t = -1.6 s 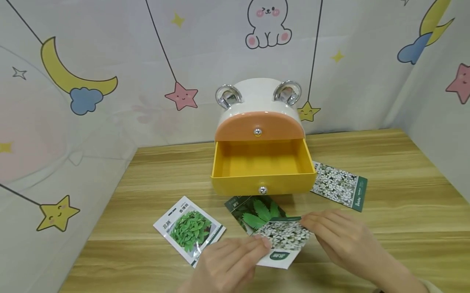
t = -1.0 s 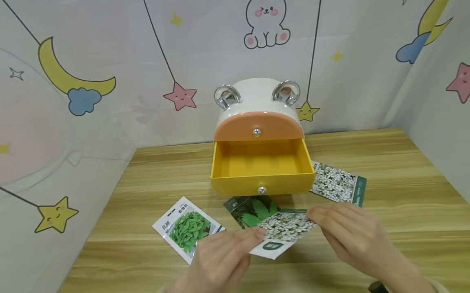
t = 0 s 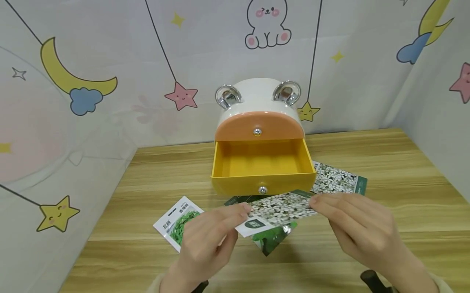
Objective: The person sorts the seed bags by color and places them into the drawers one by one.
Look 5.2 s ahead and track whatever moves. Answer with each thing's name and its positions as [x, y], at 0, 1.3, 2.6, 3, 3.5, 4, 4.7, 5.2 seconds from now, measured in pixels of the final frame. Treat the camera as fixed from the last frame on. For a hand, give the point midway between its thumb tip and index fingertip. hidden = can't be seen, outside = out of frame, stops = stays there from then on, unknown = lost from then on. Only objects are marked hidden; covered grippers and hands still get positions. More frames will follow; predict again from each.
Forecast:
white flower seed packet: [280, 211] [265, 183] [259, 171] [257, 169] [257, 163] [259, 159] stops
left hand: [234, 217] [226, 185] [232, 173] [232, 170] [233, 164] [236, 162] stops
right hand: [314, 205] [301, 185] [286, 175] [283, 171] [282, 167] [283, 163] [277, 160] [277, 159]

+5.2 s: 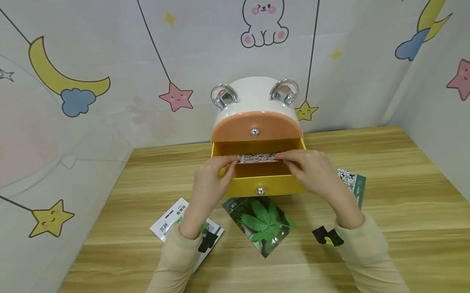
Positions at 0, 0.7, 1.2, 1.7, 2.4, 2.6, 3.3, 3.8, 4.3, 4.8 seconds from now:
left hand: [234, 160] [233, 160] [236, 162] [242, 169] [255, 182] [259, 185] [273, 196] [293, 210] [313, 211] [323, 206]
right hand: [275, 160] [275, 159] [276, 159] [283, 166] [291, 178] [295, 182] [308, 193] [313, 195] [320, 194] [325, 192]

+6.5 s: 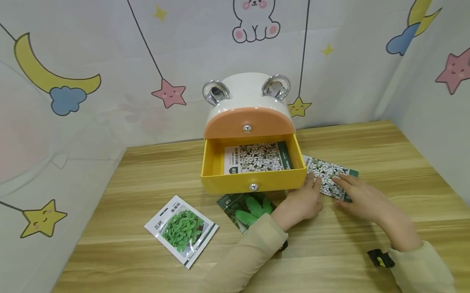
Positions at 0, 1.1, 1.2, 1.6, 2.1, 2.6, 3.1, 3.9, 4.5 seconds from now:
white flower seed packet: [327, 177] [328, 177] [328, 177] [330, 178] [333, 180] [336, 179] [340, 180] [347, 185] [355, 187]
left hand: [315, 189] [315, 185] [316, 186] [317, 187] [318, 188] [323, 187] [327, 188] [332, 190] [331, 189]
right hand: [326, 189] [327, 190] [327, 189] [331, 189] [335, 194] [341, 195] [349, 194] [364, 195] [368, 191]

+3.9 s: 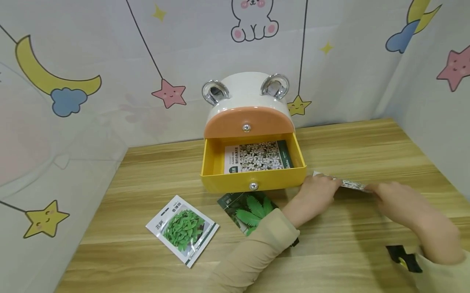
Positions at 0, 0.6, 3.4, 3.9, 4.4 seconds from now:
white flower seed packet: [345, 184] [353, 186] [367, 178] [347, 180] [319, 178]
left hand: [332, 188] [331, 187] [320, 183] [300, 187] [281, 186]

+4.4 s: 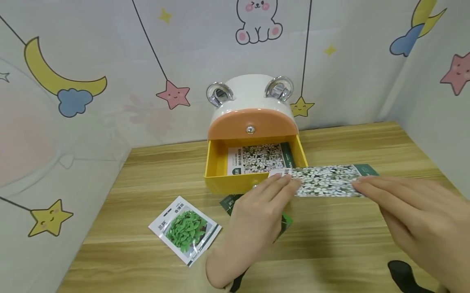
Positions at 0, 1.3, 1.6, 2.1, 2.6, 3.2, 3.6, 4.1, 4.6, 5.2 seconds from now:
white flower seed packet: [323, 181] [283, 172] [275, 167] [264, 160] [260, 160] [262, 162] [261, 157] [260, 154] [259, 160] [259, 160]
left hand: [285, 188] [260, 182] [253, 178] [245, 171] [240, 167] [243, 164] [243, 163] [242, 158] stops
right hand: [364, 194] [310, 181] [301, 177] [291, 171] [285, 168] [283, 164] [281, 158] [278, 155] stops

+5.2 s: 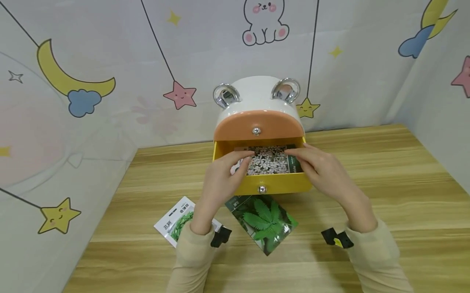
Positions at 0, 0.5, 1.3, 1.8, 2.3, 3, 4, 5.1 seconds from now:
yellow drawer: [262, 177] [262, 177] [262, 177] [262, 177] [262, 177] [261, 178] [258, 177] [258, 167]
left hand: [248, 156] [237, 147] [209, 134] [211, 133] [214, 128] [219, 123] stops
right hand: [287, 156] [283, 165] [271, 186] [262, 194] [258, 194] [254, 194] [254, 193] [253, 183]

